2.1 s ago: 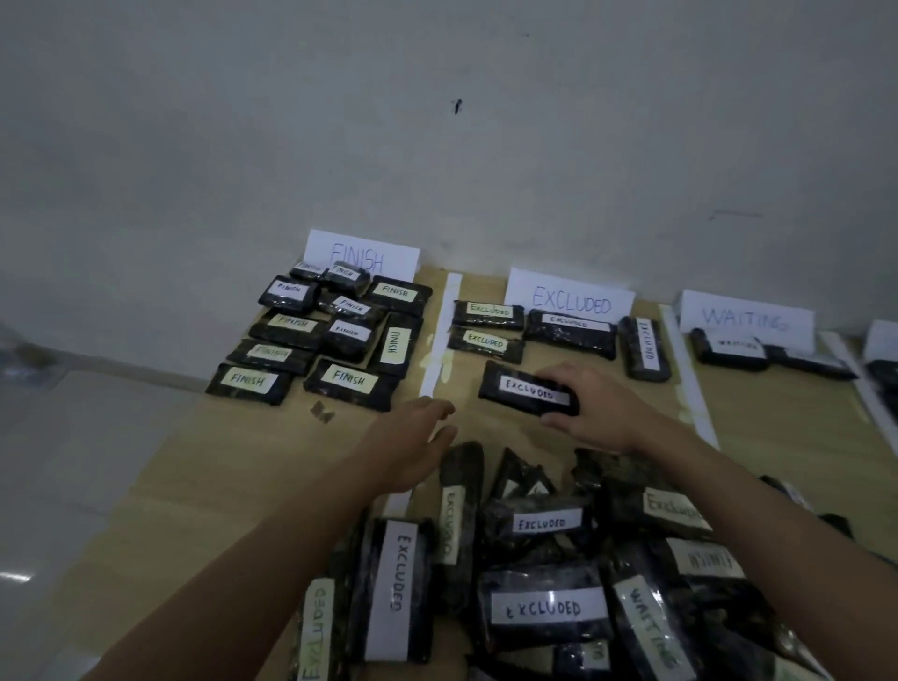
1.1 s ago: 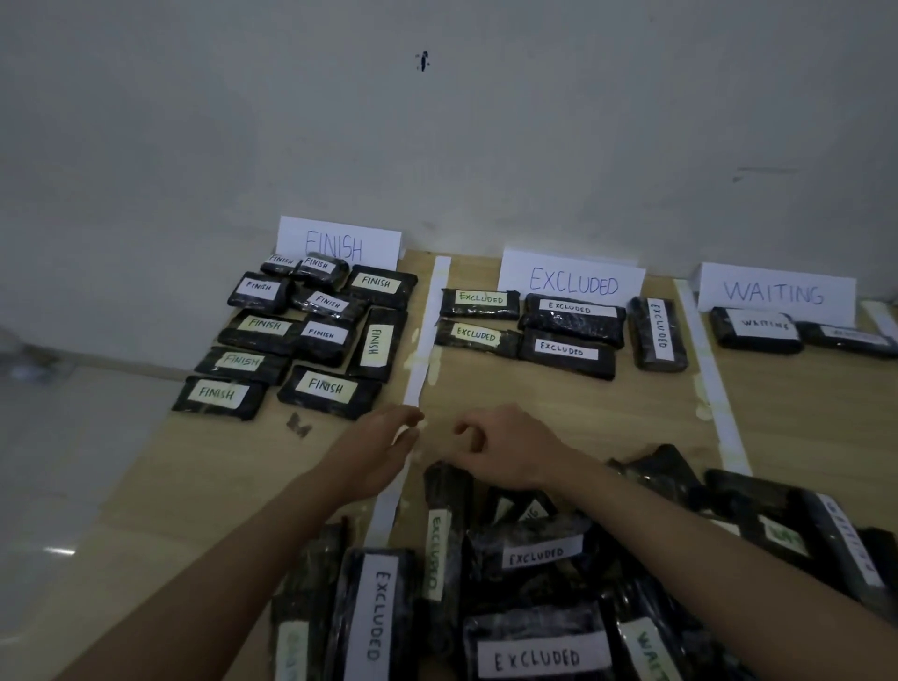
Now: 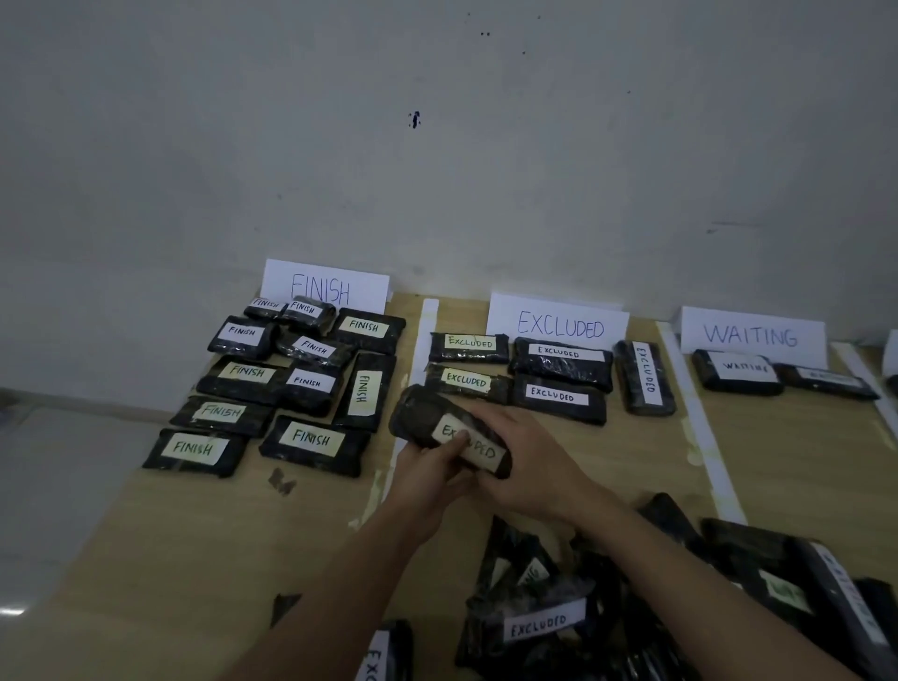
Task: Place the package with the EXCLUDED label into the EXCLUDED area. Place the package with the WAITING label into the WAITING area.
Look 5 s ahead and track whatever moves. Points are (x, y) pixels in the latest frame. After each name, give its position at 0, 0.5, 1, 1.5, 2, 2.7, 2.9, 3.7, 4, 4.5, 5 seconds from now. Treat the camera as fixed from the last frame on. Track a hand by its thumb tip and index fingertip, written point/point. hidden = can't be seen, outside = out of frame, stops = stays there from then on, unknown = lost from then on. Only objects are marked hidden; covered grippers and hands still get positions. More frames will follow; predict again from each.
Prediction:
long black package with yellow EXCLUDED label: (452, 433) (479, 413) stops
slim black package with yellow WAITING label: (498, 562) (498, 562) (498, 562) (476, 502) (490, 450) (700, 459) (773, 435) (762, 413) stops
black package with white WAITING label: (845, 597) (845, 597) (845, 597) (845, 597) (845, 597) (845, 597) (845, 597) (864, 612) (863, 594) outside (841, 398)
left hand: (468, 434)/(469, 421) (437, 442)/(435, 436) (445, 474)/(448, 466) (457, 502)/(463, 492) (454, 440)/(457, 437) (667, 443)/(659, 426) (721, 453)/(705, 427) (770, 500)/(765, 478) (810, 522)/(803, 501) (841, 501)/(829, 476) (821, 470)/(811, 449)
right hand: (470, 466)/(465, 401) (500, 435)/(489, 390) (498, 497)/(474, 481) (501, 460)/(491, 449) (535, 426)/(538, 402) (713, 498)/(706, 444) (794, 468)/(786, 428) (825, 558)/(797, 513) (827, 595)/(839, 576) outside (858, 415)/(839, 377)

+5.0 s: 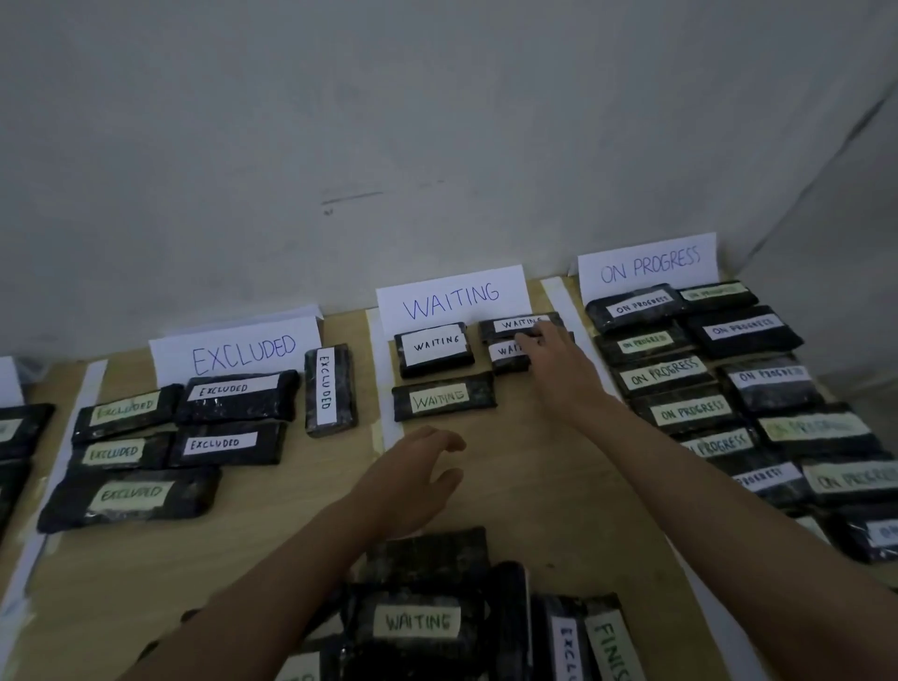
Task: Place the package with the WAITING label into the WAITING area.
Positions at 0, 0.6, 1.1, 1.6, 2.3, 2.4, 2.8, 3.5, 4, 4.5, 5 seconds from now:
wide black package with yellow WAITING label: (425, 556) (430, 556) (425, 510) (435, 477) (450, 428) (443, 422) (442, 415) (450, 424) stops
small black package with white WAITING label: (509, 618) (509, 618) (509, 618) (509, 618) (509, 618) (509, 618) (509, 618) (504, 582) (461, 495) (525, 456) (536, 376)
left hand: (464, 456)/(470, 429) (372, 523)/(393, 500) (378, 509)/(393, 485) (388, 458)/(402, 452) (393, 443)/(388, 421) (380, 443)/(375, 419) (377, 463)/(375, 435) (471, 574)/(471, 531) (413, 482)/(438, 490) (489, 528)/(471, 467) (471, 516)/(481, 466)
right hand: (543, 363)/(525, 326) (466, 590)/(423, 545) (461, 453)/(444, 464) (460, 484)/(449, 434) (463, 457)/(446, 406) (450, 440)/(434, 392) (462, 458)/(444, 403) (485, 523)/(501, 527) (498, 429)/(518, 488) (506, 457)/(533, 428) (547, 387)/(524, 352)

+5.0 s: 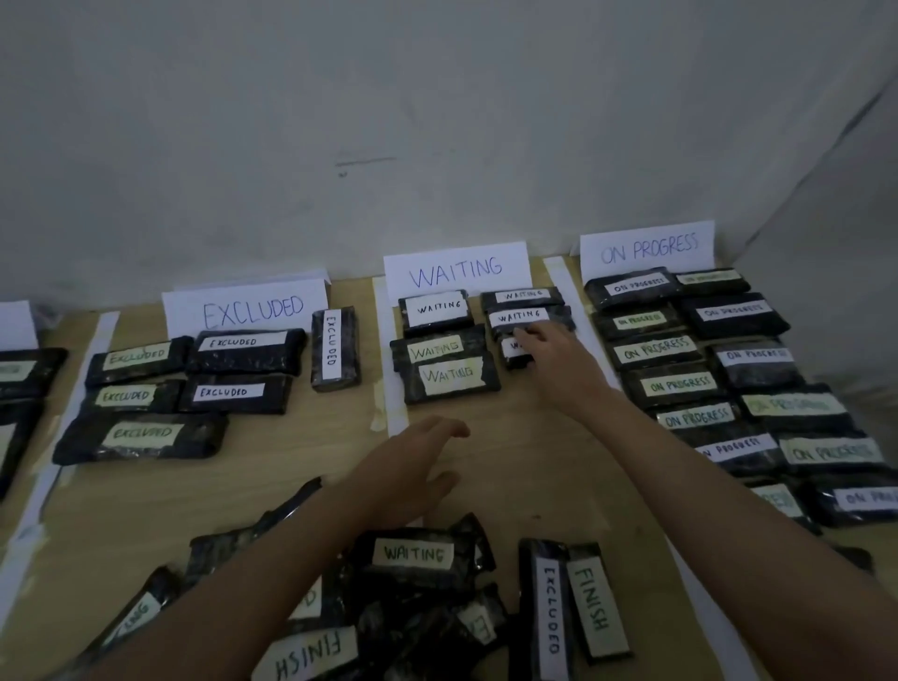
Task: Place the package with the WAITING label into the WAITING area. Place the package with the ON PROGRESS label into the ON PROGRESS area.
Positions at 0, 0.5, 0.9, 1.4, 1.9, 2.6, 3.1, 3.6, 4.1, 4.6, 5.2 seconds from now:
black package with yellow WAITING label: (413, 556) (417, 558) (433, 499) (460, 421) stops
black package with yellow ON PROGRESS label: hidden hidden (439, 573) (439, 573) (434, 574) (400, 449) (296, 528) (549, 624) outside outside outside
left hand: (465, 465)/(477, 422) (409, 586)/(426, 525) (420, 500)/(430, 461) (390, 451)/(381, 406) (358, 479)/(365, 448) (388, 470)/(389, 448) (285, 508)/(300, 491) (526, 569)/(530, 557) outside/(876, 667) (820, 657)/(832, 629) (556, 552)/(568, 530)
right hand: (543, 356)/(523, 323) (488, 465)/(471, 434) (441, 532)/(440, 460) (467, 441)/(463, 389) (456, 559)/(418, 522) (414, 466)/(417, 450) (326, 541)/(329, 446) (532, 601)/(536, 535) outside (891, 626)/outside (619, 601)/(626, 584)

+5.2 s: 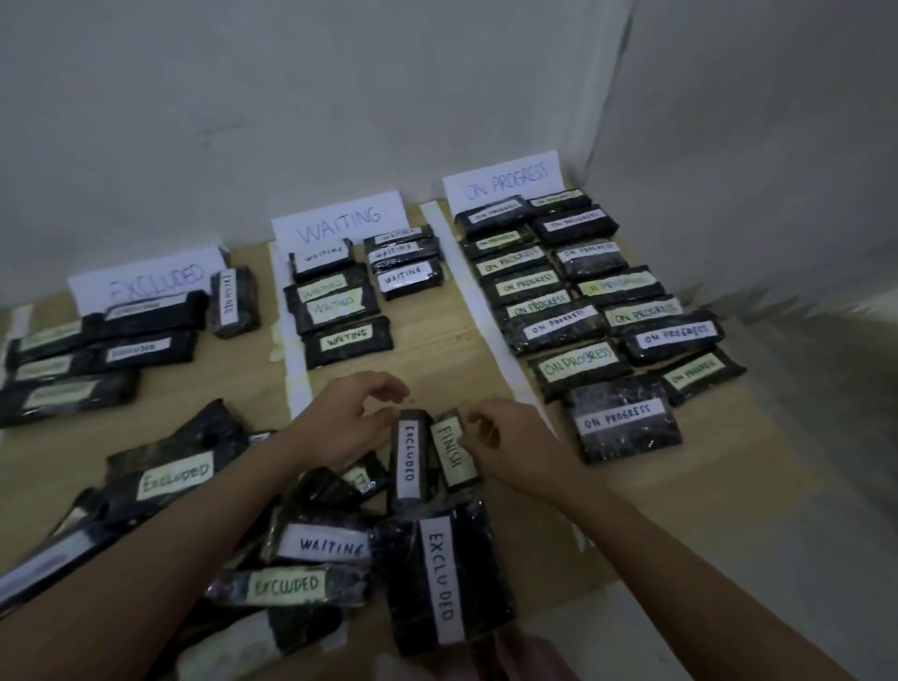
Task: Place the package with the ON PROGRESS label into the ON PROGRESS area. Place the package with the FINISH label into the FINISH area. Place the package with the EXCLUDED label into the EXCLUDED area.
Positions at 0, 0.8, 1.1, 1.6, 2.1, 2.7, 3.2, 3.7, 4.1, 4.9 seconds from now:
small black package with yellow FINISH label: (455, 449) (313, 389) (48, 467) outside outside outside stops
left hand: (399, 401)/(412, 388) (264, 405)/(272, 386) outside outside outside outside outside outside outside outside
right hand: (459, 434)/(469, 425) (307, 397)/(294, 380) (24, 519)/(3, 466) outside outside outside outside outside outside outside

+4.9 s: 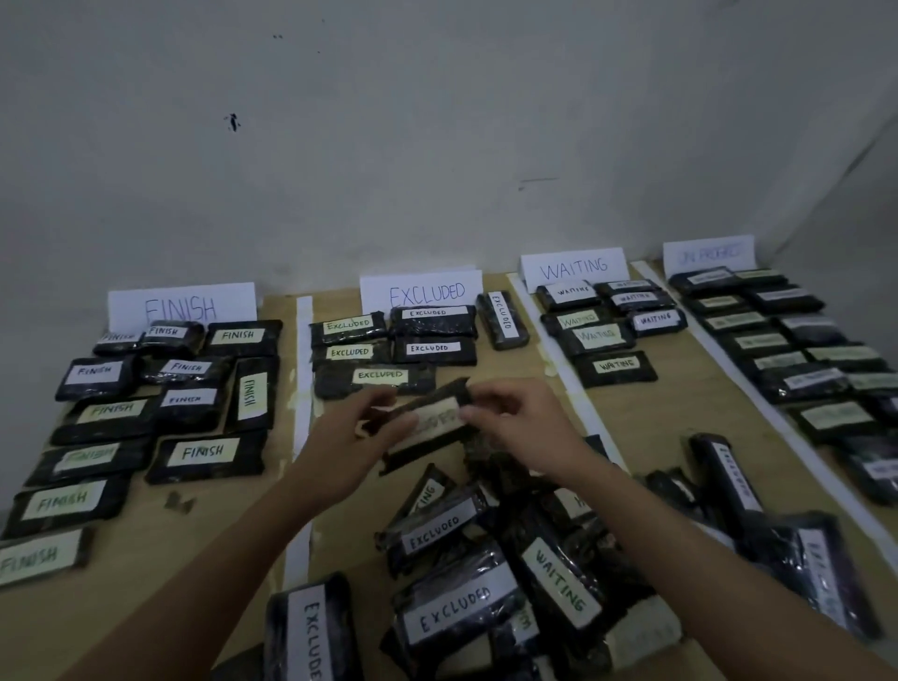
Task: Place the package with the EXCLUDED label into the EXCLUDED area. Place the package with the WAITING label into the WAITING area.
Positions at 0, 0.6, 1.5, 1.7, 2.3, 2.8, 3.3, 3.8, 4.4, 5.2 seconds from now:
black package with yellow EXCLUDED label: (425, 424) (516, 370) (477, 379) (472, 372) stops
narrow black package with yellow WAITING label: (425, 497) (425, 497) (425, 497) (425, 497) (415, 500) (421, 411) (631, 382) (674, 346) stops
narrow black package with white EXCLUDED label: (728, 475) (728, 475) (728, 475) (728, 475) (728, 475) (728, 475) (728, 475) (728, 475) (736, 479) (593, 376)
left hand: (415, 411)/(406, 386) (462, 389)/(460, 374) (417, 405)/(417, 391) (404, 411)/(405, 395) (360, 477)/(366, 454) (392, 401)/(398, 394) (608, 374)/(594, 362) (669, 377)/(656, 366) (684, 405)/(674, 392) (536, 370)/(554, 374)
right hand: (459, 409)/(455, 394) (539, 362)/(552, 360) (491, 382)/(484, 369) (484, 380)/(478, 367) (429, 478)/(406, 475) (420, 434)/(409, 387) (641, 415)/(626, 374) (690, 351)/(668, 331) (696, 440)/(703, 431) (607, 397)/(592, 368)

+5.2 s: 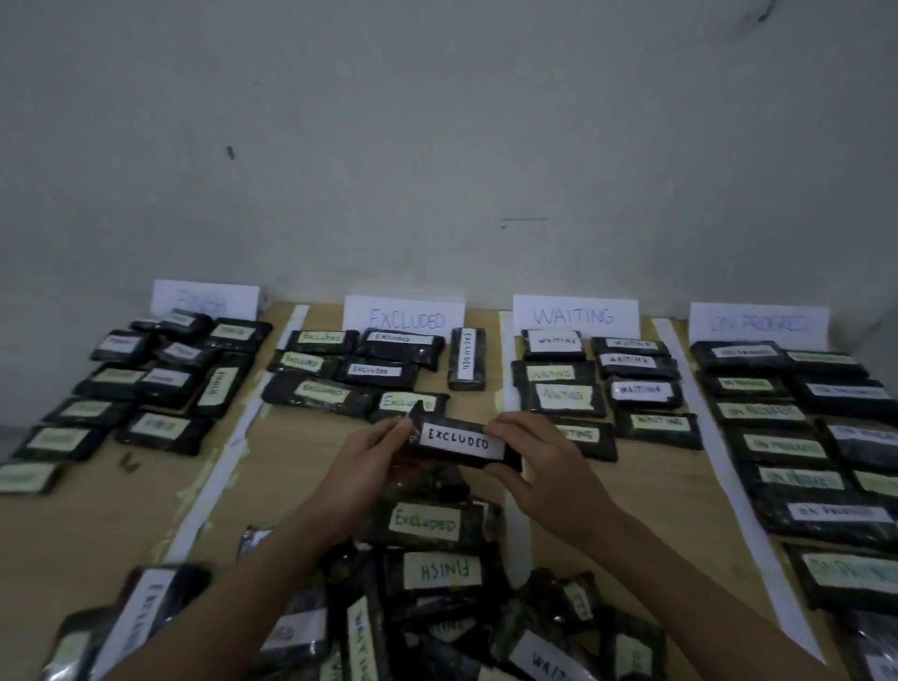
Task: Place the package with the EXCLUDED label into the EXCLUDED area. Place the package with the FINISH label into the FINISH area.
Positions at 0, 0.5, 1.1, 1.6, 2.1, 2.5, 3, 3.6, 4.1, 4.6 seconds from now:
narrow black package with white EXCLUDED label: (462, 441) (291, 419) (284, 421) stops
black package with yellow FINISH label: (390, 487) (390, 487) (390, 487) (389, 469) (399, 413) (384, 432) (184, 456) (82, 481) stops
wide black package with yellow EXCLUDED label: (424, 522) (424, 522) (424, 522) (424, 522) (424, 522) (424, 522) (424, 522) hidden hidden (402, 500)
left hand: (409, 421)/(433, 429) (225, 454)/(240, 449) (296, 452)/(311, 435) (354, 443)/(367, 436) (359, 435)/(361, 388) (346, 443)/(353, 399) (104, 493)/(111, 461) (31, 538)/(48, 509) (225, 462)/(244, 438) (304, 472)/(324, 449)
right hand: (486, 468)/(484, 431) (316, 425)/(313, 400) (371, 451)/(354, 448) (410, 466)/(403, 450) (430, 439)/(431, 423) (384, 467)/(388, 409) (163, 479)/(187, 436) (60, 502)/(90, 456) (305, 468)/(294, 457) (428, 470)/(388, 467)

